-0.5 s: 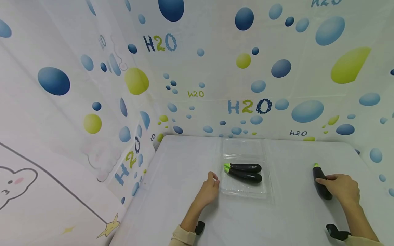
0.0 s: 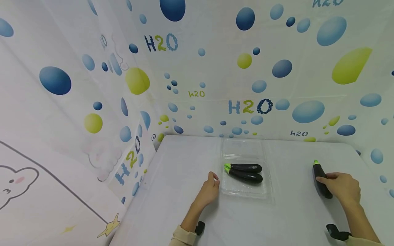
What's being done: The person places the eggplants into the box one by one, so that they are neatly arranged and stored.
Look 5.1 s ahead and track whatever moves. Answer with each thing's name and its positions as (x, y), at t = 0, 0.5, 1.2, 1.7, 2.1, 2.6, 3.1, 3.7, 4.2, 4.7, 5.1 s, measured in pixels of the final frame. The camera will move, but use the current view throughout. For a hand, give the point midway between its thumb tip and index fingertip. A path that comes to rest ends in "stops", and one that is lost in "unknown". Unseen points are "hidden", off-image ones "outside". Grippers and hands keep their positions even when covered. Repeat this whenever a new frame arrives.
dark purple eggplant with green stem: (321, 180) (320, 171) (317, 161) (311, 157) (304, 153) (298, 150) (293, 149) (288, 148) (283, 146) (277, 147) (270, 147)
right hand: (319, 178) (317, 168) (313, 159) (307, 155) (301, 153) (295, 150) (290, 149) (286, 149) (281, 149) (274, 150) (269, 149)

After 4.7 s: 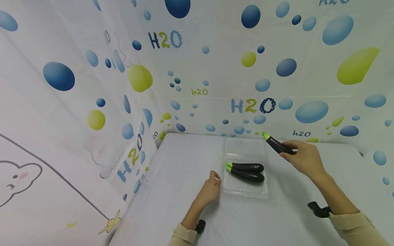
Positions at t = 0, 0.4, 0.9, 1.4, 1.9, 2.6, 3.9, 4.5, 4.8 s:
dark purple eggplant with green stem: (280, 147) (273, 147) (265, 149) (256, 155) (250, 161) (245, 169) (245, 183) stops
right hand: (277, 149) (272, 149) (263, 152) (256, 158) (250, 163) (244, 170) (241, 183) stops

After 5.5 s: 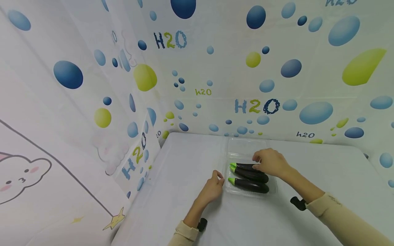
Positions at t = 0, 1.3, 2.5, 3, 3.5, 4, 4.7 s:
left hand: (218, 178) (218, 169) (221, 156) stops
right hand: (249, 165) (270, 160) (266, 161) (267, 159) (268, 158) (267, 160) (268, 162)

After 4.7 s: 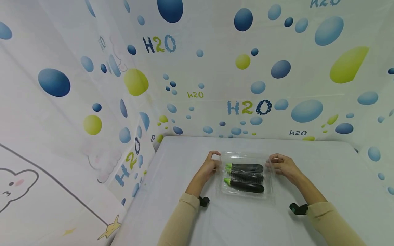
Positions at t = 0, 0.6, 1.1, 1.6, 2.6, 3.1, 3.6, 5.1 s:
left hand: (216, 158) (216, 159) (215, 158) (213, 164) (215, 189) stops
right hand: (263, 162) (266, 161) (265, 164) (265, 164) (265, 164) (269, 177) (271, 192) (269, 196)

